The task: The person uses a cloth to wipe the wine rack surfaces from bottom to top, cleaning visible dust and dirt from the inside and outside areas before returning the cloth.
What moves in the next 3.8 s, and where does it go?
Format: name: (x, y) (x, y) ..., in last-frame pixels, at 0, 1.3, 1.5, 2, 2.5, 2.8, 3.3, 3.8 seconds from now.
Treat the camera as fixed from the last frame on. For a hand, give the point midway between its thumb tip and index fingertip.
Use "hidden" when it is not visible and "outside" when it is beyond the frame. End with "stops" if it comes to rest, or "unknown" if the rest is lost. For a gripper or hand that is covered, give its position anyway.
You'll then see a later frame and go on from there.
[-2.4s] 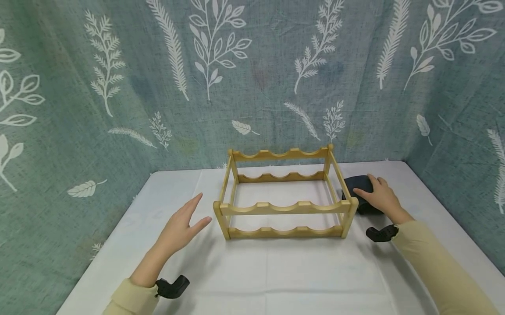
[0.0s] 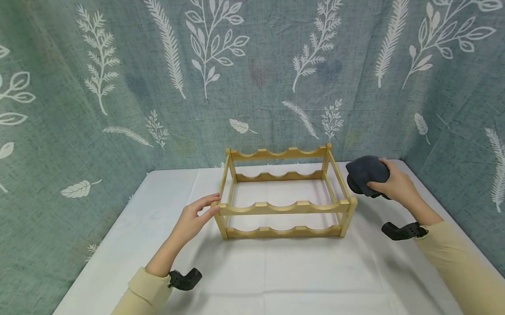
dark blue cloth: (367, 176) (308, 196) (293, 210) (260, 243) (235, 245) (229, 245) (247, 241) (284, 243)
right hand: (363, 170) (304, 190) (289, 204) (254, 240) (229, 242) (224, 240) (241, 238) (280, 241)

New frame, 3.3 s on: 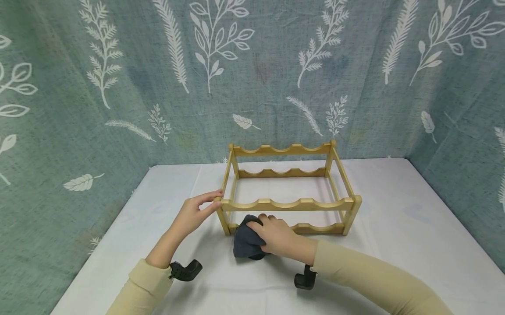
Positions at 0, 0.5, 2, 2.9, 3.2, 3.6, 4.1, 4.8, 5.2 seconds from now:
dark blue cloth: (249, 238) (287, 241) (264, 247) (221, 251) (245, 249) (288, 248) (333, 247) (360, 221) (356, 231)
right hand: (244, 235) (282, 238) (261, 240) (217, 243) (241, 241) (283, 240) (328, 241) (357, 215) (351, 225)

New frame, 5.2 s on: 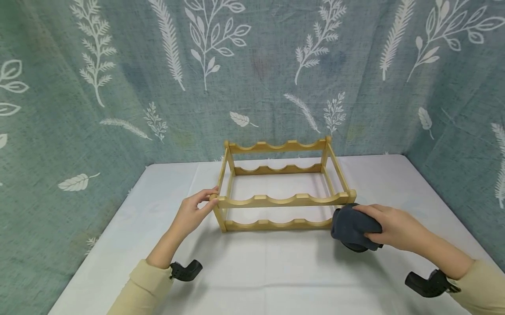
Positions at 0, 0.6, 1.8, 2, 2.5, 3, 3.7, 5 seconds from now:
dark blue cloth: (354, 228) (350, 237) (333, 213) (321, 211) (270, 217) (222, 218) (309, 211) (258, 223)
right hand: (349, 222) (346, 230) (330, 214) (316, 211) (267, 218) (219, 219) (306, 214) (255, 223)

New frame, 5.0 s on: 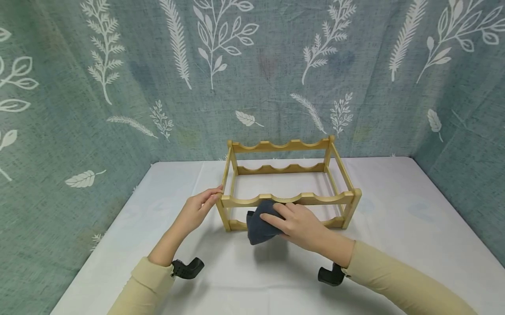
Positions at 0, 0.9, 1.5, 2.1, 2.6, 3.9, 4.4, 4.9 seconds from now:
dark blue cloth: (264, 223) (285, 213) (334, 209) (336, 214) (319, 181) (349, 180) (366, 185) (318, 170)
wooden wine rack: (285, 186) (285, 186) (285, 186) (285, 186) (285, 186) (294, 189) (307, 195) (307, 196)
left hand: (213, 192) (213, 192) (213, 193) (213, 193) (213, 194) (221, 202) (232, 209) (232, 210)
right hand: (260, 224) (281, 215) (333, 210) (329, 214) (318, 181) (345, 177) (361, 179) (314, 165)

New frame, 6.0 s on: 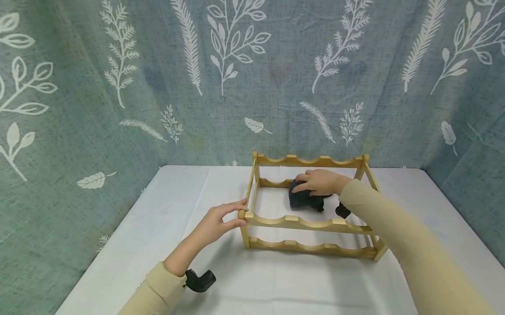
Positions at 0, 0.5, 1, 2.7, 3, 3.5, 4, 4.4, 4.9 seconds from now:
dark blue cloth: (305, 196) (308, 194) (297, 192) (334, 198) (309, 195) (269, 192) (299, 196) (326, 196) (312, 199)
right hand: (292, 194) (300, 197) (288, 188) (329, 190) (302, 187) (264, 188) (295, 190) (323, 190) (305, 192)

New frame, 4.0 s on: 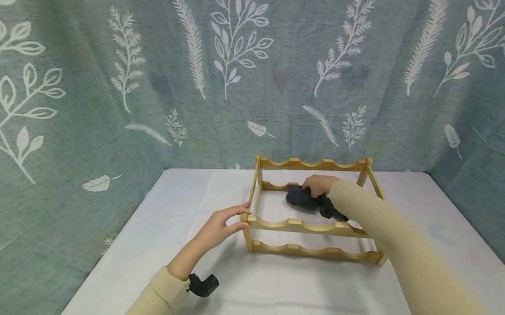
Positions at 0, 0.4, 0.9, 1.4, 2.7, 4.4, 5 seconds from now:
dark blue cloth: (302, 199) (329, 198) (315, 201) (265, 192) (352, 182) (353, 179) (358, 171)
right hand: (298, 192) (326, 192) (308, 195) (255, 179) (345, 163) (346, 161) (358, 151)

